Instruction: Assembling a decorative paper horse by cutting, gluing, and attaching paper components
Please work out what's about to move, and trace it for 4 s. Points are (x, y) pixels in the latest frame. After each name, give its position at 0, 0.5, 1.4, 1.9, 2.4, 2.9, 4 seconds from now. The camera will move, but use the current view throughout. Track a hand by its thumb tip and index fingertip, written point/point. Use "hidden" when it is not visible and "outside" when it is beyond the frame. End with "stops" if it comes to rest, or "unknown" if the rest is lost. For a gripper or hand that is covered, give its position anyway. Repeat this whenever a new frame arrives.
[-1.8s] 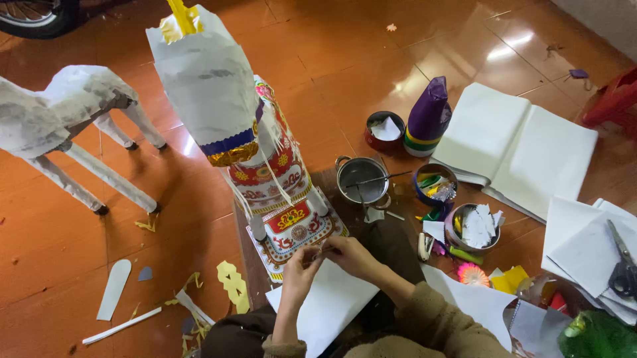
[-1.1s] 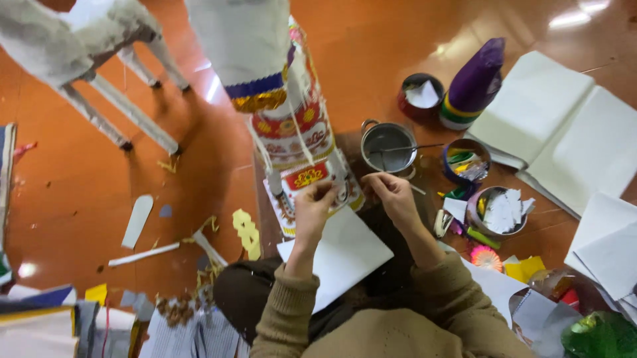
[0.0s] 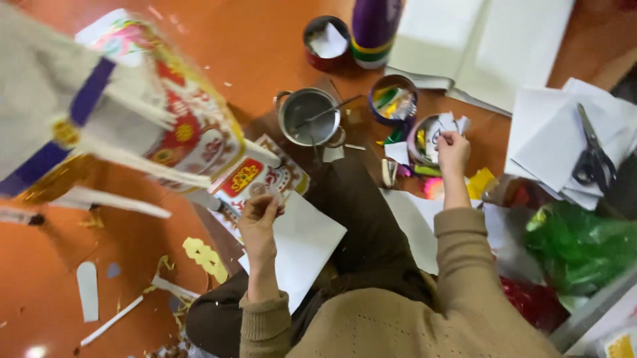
paper eye cutout: (267, 196) (288, 199) (250, 223) (215, 224) (203, 216) outside outside
paper eye cutout: hidden hidden (257, 216) (224, 217) (214, 206) (184, 146) (40, 45)
left hand: (276, 200)/(268, 198) (292, 198)/(288, 194) (246, 232)/(254, 224) (213, 234)/(214, 225) (207, 226)/(201, 218) outside outside
right hand: (439, 137)/(439, 134) (430, 141)/(430, 142) (254, 223)/(256, 219) (223, 224)/(220, 221) (211, 213)/(212, 209) (170, 154)/(164, 148) (3, 54)/(18, 40)

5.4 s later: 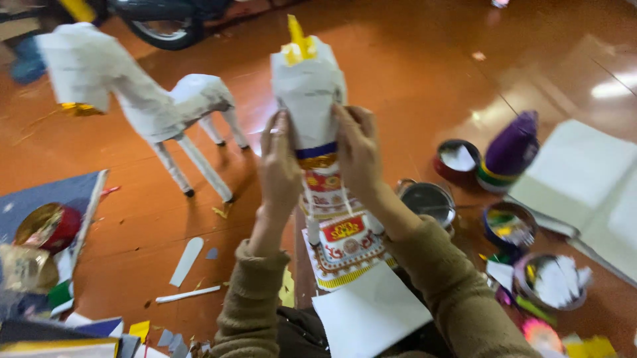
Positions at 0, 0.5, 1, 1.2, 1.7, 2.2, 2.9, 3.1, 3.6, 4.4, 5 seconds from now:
serrated silver foil cutout: (517, 234) (517, 234) (517, 234) (517, 234) (517, 234) (517, 234) (516, 232) (518, 233) (520, 222) (345, 286) (355, 274)
left hand: (285, 141)/(287, 112) (274, 183)/(266, 179) (360, 264)/(363, 259) (372, 264)/(373, 259) (376, 272)/(376, 265) (375, 273)/(376, 267) (373, 275)/(373, 269) (370, 278)/(370, 271) (369, 280)/(369, 271) (339, 277)/(341, 270) (347, 268)/(345, 259)
right hand: (340, 126)/(336, 105) (412, 225)/(412, 218) (545, 318)/(544, 318) (551, 306)/(548, 302) (529, 249)/(529, 246) (533, 240)/(534, 236) (528, 241)/(526, 237) (516, 233)/(525, 240) (532, 226)/(530, 230) (401, 237)/(401, 237) (431, 244)/(424, 238)

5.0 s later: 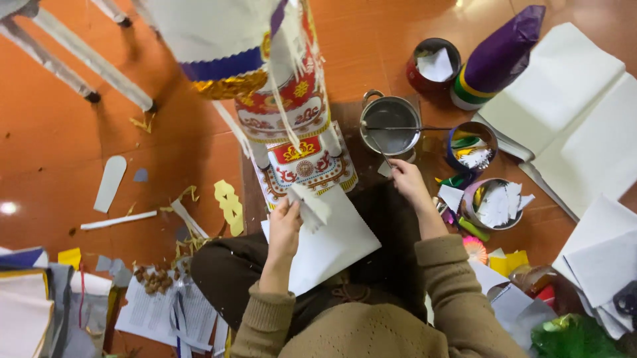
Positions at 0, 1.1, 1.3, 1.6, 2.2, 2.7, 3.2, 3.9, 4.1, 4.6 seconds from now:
serrated silver foil cutout: (310, 206) (315, 196) (312, 194) (314, 198) (303, 195) (290, 190) (281, 190) (277, 179) (276, 179) (267, 175)
thin dark glue applicator stick: (381, 152) (328, 204) (344, 203) (326, 203) (333, 204) (333, 202) (328, 208) (322, 216) (318, 213) (320, 222)
left hand: (300, 201)/(299, 190) (302, 197)/(295, 177) (294, 197)/(290, 183) (302, 198)/(295, 178) (287, 193)/(286, 180) (282, 188)/(282, 181) (265, 185)/(271, 180) (259, 185)/(263, 186) (261, 185)/(266, 185) (252, 185)/(257, 185)
right hand: (393, 169)/(387, 161) (366, 222)/(357, 214) (370, 217)/(362, 209) (363, 221)/(354, 217) (363, 224)/(356, 216) (358, 224)/(357, 215) (350, 227)/(349, 219) (347, 234)/(342, 228) (343, 229)/(337, 224) (347, 235)/(341, 230)

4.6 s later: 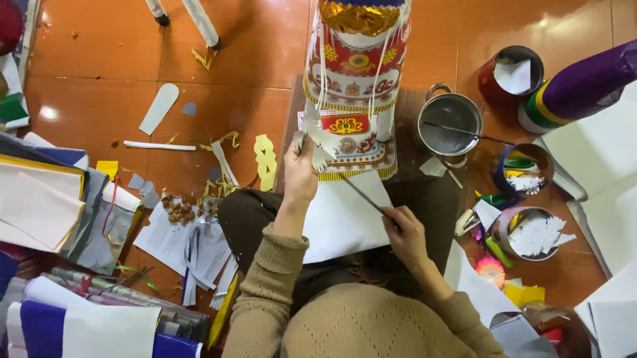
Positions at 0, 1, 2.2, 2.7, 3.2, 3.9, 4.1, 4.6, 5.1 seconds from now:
serrated silver foil cutout: (317, 137) (343, 157) (350, 159) (347, 159) (352, 164) (349, 164) (345, 159) (352, 154) (380, 206)
thin dark glue applicator stick: (363, 196) (444, 144) (369, 188) (409, 186) (382, 180) (406, 185) (383, 189) (443, 156) (499, 167)
left hand: (303, 142)/(308, 143) (326, 154)/(333, 148) (328, 159)/(336, 151) (327, 156)/(331, 151) (343, 154)/(341, 139) (335, 159)/(334, 142) (326, 154)/(323, 140) (340, 145)/(339, 129) (384, 194)/(399, 168)
right hand: (385, 216)/(381, 209) (461, 159)/(461, 158) (393, 209)/(391, 202) (426, 215)/(422, 207) (405, 206)/(404, 198) (417, 198)/(415, 191) (402, 219)/(400, 211) (455, 184)/(456, 179) (411, 198)/(390, 182)

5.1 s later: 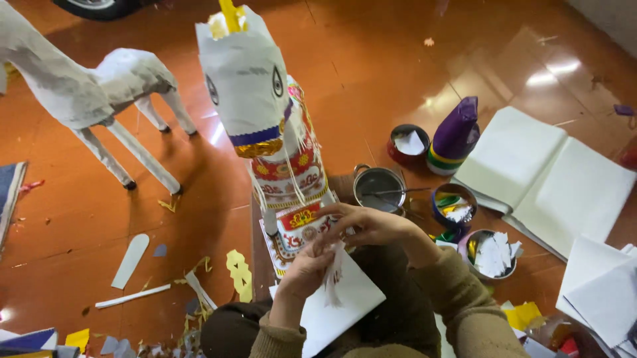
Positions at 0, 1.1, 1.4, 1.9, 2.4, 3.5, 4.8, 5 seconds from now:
serrated silver foil cutout: (331, 264) (257, 134) (246, 81) (246, 83) (244, 84) (243, 87) (242, 86) (228, 83)
left hand: (334, 254)/(340, 231) (248, 141)/(230, 141) (233, 83)/(223, 51) (229, 88)/(225, 57) (215, 88)/(198, 54) (219, 78)/(180, 48) (235, 159)/(246, 132) (234, 159)/(237, 124)
right hand: (345, 246)/(327, 241) (273, 139)/(277, 144) (254, 87)/(259, 60) (254, 85)/(245, 61) (280, 92)/(274, 87) (266, 107)/(265, 102) (283, 131)/(261, 114) (239, 102)/(231, 61)

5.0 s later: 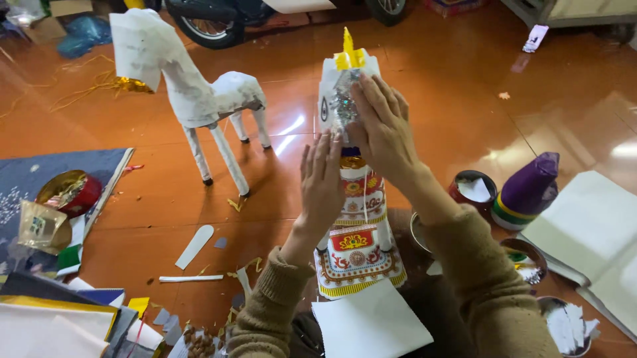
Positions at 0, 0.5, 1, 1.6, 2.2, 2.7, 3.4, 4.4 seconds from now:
blue pen: hidden hidden hidden hidden hidden hidden (517, 353) (401, 32)
left hand: (330, 165)/(341, 136) (345, 170)/(339, 144) (343, 136)/(339, 103) (336, 169)/(333, 140) (320, 187)/(319, 175) (314, 244)/(315, 238) (308, 183)/(289, 179) (337, 150)/(314, 129)
right hand: (349, 119)/(353, 86) (327, 140)/(327, 99) (375, 123)/(361, 90) (375, 181)/(369, 149) (536, 343)/(539, 351) outside outside (393, 33)/(395, 40)

